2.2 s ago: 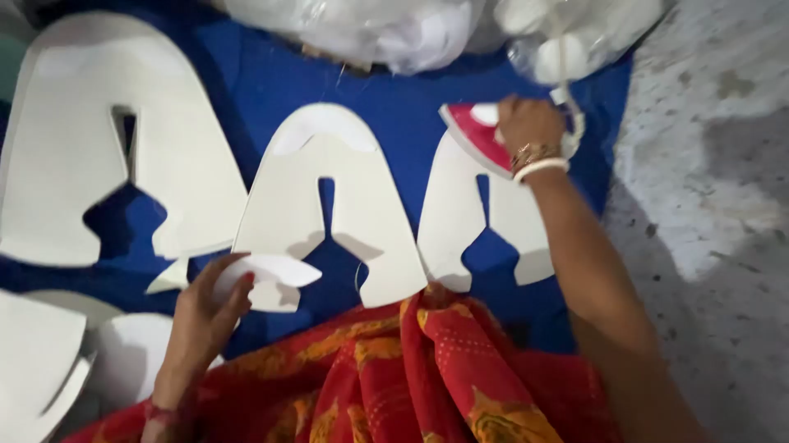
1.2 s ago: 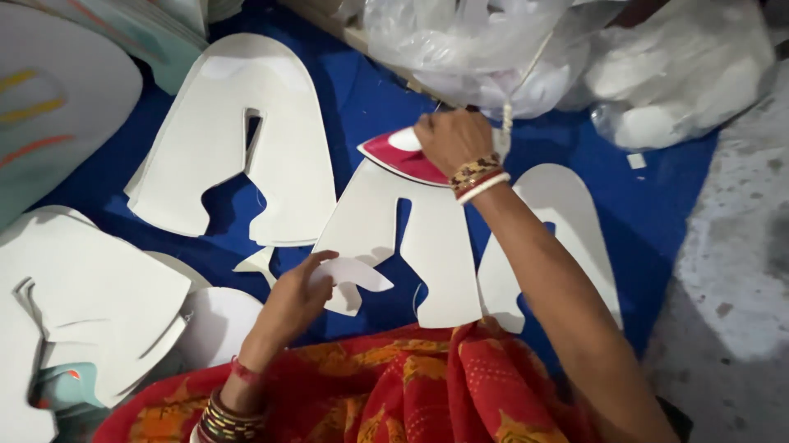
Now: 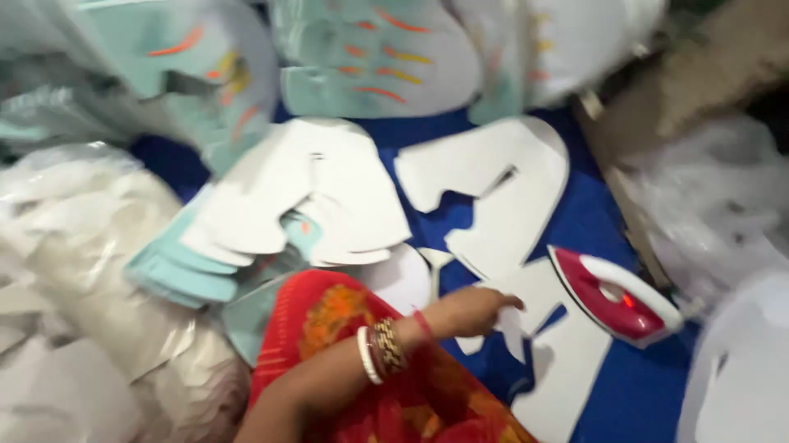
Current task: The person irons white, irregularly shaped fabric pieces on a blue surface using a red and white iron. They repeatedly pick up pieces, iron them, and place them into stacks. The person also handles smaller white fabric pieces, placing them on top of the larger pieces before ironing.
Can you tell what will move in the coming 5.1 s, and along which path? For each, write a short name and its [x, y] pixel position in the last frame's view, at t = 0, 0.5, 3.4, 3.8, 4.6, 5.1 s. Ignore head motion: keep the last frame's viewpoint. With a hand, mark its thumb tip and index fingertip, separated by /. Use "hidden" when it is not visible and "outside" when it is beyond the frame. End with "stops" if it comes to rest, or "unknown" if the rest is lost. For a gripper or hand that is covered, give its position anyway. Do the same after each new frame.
white U-shaped shoe upper: [317, 145] [317, 145] [317, 145] [308, 159] [782, 380] [674, 437]
left hand: [493, 324]/[522, 308] [489, 328]/[517, 317] [498, 353]/[511, 351] [494, 356]/[500, 353] [499, 327]/[520, 315] [509, 334]/[523, 312]

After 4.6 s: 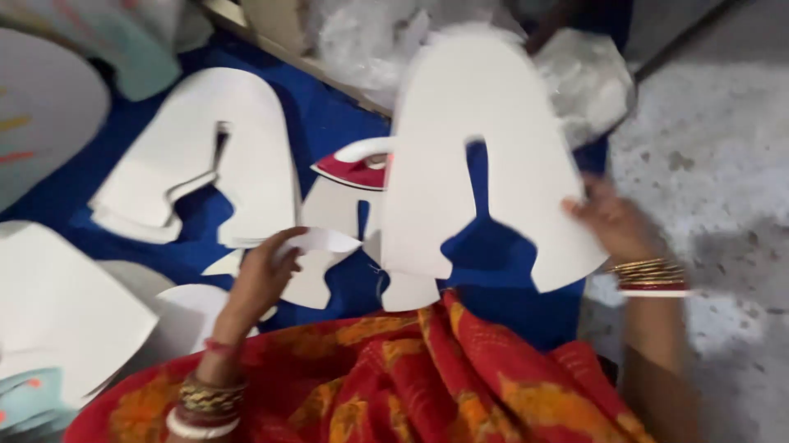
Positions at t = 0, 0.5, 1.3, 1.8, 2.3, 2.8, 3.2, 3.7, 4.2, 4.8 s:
red and white iron: [361, 165] [361, 165] [361, 165] [361, 165] [361, 165] [361, 165] [361, 165] [367, 169] [363, 179] [396, 165]
white U-shaped shoe upper: [475, 121] [486, 204] stops
small white crescent fabric piece: [318, 240] [329, 239] [426, 235] [484, 175] stops
left hand: [299, 257]/[307, 232] [316, 251]/[314, 225] [358, 261]/[357, 239] [330, 258]/[330, 248] [324, 256]/[326, 248] [327, 248]/[329, 231] [327, 257]/[320, 220] [323, 272]/[312, 225] stops
right hand: [560, 208]/[561, 188] [539, 255]/[550, 242] [450, 238]/[448, 223] [502, 185]/[507, 178] [502, 184]/[509, 175] [460, 193]/[480, 168] [464, 190]/[481, 168] [360, 155]/[382, 135] [342, 170]/[370, 158] [377, 145]/[408, 150]

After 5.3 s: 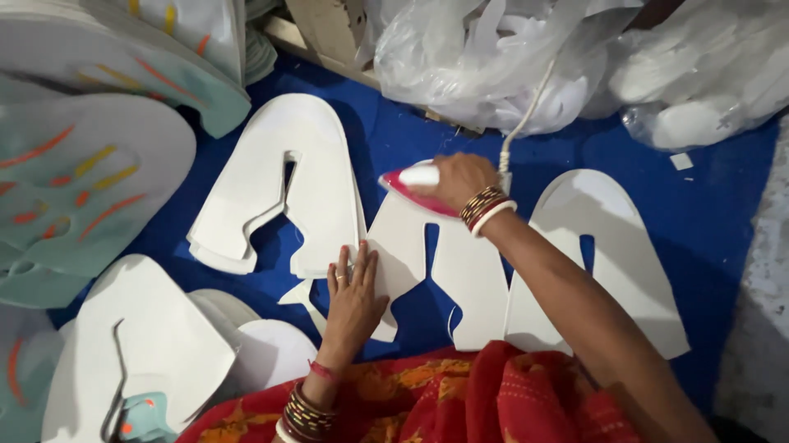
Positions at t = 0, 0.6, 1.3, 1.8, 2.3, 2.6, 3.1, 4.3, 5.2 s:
red and white iron: [434, 191] [455, 185] [423, 203] [443, 192] [576, 194] [581, 196] [609, 195] stops
white U-shaped shoe upper: [430, 219] [430, 219] [430, 219] [430, 219] [430, 219] [430, 219] [430, 207] [296, 134] [286, 139]
white U-shaped shoe upper: [123, 308] [123, 308] [123, 308] [123, 308] [123, 308] [123, 308] [123, 308] [85, 325] [446, 208]
left hand: [385, 301]/[371, 254] [384, 301]/[370, 254] [384, 302]/[370, 254] [382, 301]/[369, 254] [383, 300]/[371, 253] [383, 300]/[371, 252] [377, 299]/[365, 254] [130, 324]/[70, 333] [414, 318]/[389, 256]
right hand: [405, 194]/[437, 177] [430, 173]/[467, 166] [401, 201]/[429, 183] [419, 193]/[455, 180] [585, 163]/[599, 181] [595, 171]/[607, 182] [465, 267]/[488, 249] [342, 172]/[357, 150] [513, 174]/[520, 165]

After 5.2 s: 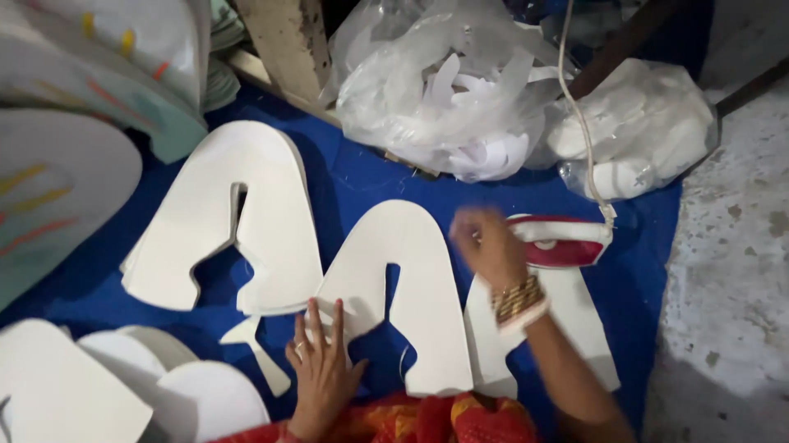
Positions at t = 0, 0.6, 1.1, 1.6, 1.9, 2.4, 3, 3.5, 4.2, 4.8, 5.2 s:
small white crescent fabric piece: hidden [448, 67] [276, 302] [300, 336] [326, 314] [326, 336] [336, 337] [301, 340] [380, 246] [396, 229] [395, 225]
small white crescent fabric piece: hidden [347, 331] [298, 303] [316, 331] [337, 326] [344, 324] [347, 333] [310, 341] [328, 317] [338, 350] [338, 351]
left hand: [361, 361]/[338, 298] [357, 335]/[351, 311] [322, 346]/[314, 326] [330, 342]/[332, 336] [335, 341]/[336, 323] [332, 340]/[339, 335] [339, 329]/[343, 330] [313, 333]/[322, 315] [310, 324]/[314, 314] [320, 347]/[314, 340] [319, 348]/[313, 339]
right hand: [457, 224]/[464, 215] [461, 59]/[464, 53] [324, 373]/[323, 338] [338, 361]/[333, 338] [349, 350]/[349, 342] unknown

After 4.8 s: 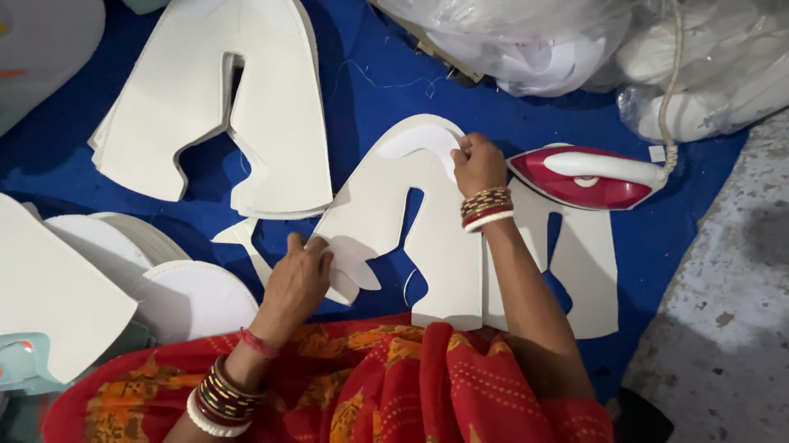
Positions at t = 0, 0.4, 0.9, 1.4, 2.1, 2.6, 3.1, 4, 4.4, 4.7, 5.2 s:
red and white iron: [588, 177] [588, 177] [588, 177] [602, 178] [574, 183] [616, 196] [577, 164] [579, 168] [559, 174] [561, 166] [550, 181]
small white crescent fabric piece: [348, 261] [348, 262] [349, 263] [350, 264] [346, 266] [339, 269] [339, 268] [338, 274] stops
right hand: [452, 151]/[460, 149] [457, 146]/[462, 141] [457, 145]/[463, 140] [540, 135]/[545, 129] [585, 149]/[604, 171] [658, 151]/[658, 184] [601, 127]/[612, 156] [601, 133]/[614, 155] [565, 146]/[582, 157] [573, 134]/[590, 149] [562, 154]/[579, 171]

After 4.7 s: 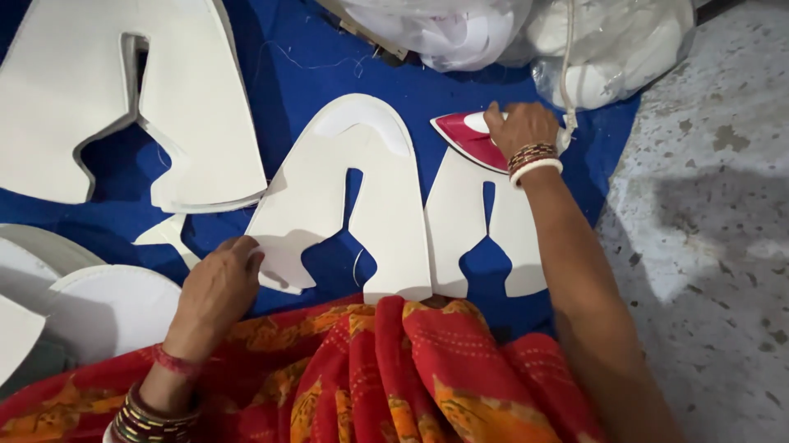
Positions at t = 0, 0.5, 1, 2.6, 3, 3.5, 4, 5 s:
red and white iron: [487, 139] [479, 155] [402, 124] [383, 129] stops
white U-shaped shoe upper: [483, 176] [483, 176] [483, 176] outside [157, 18] [174, 10] [126, 24] [126, 24]
white U-shaped shoe upper: [15, 335] [15, 335] [15, 335] [15, 335] [15, 335] [15, 335] outside [487, 187]
small white crescent fabric piece: [281, 265] [283, 268] [281, 268] [275, 272] [275, 271] [284, 273] [290, 271] [302, 268]
left hand: [256, 256]/[253, 249] [258, 257]/[255, 249] [258, 257]/[253, 255] [243, 257]/[246, 255] [238, 264]/[241, 261] [251, 261]/[255, 265] [308, 222]/[305, 204] [273, 268]/[277, 257]
right hand: [492, 106]/[509, 119] [485, 125]/[502, 140] [404, 84]/[425, 102] outside [256, 87]/[265, 81] [257, 90]/[276, 82] outside [540, 279]/[547, 272]

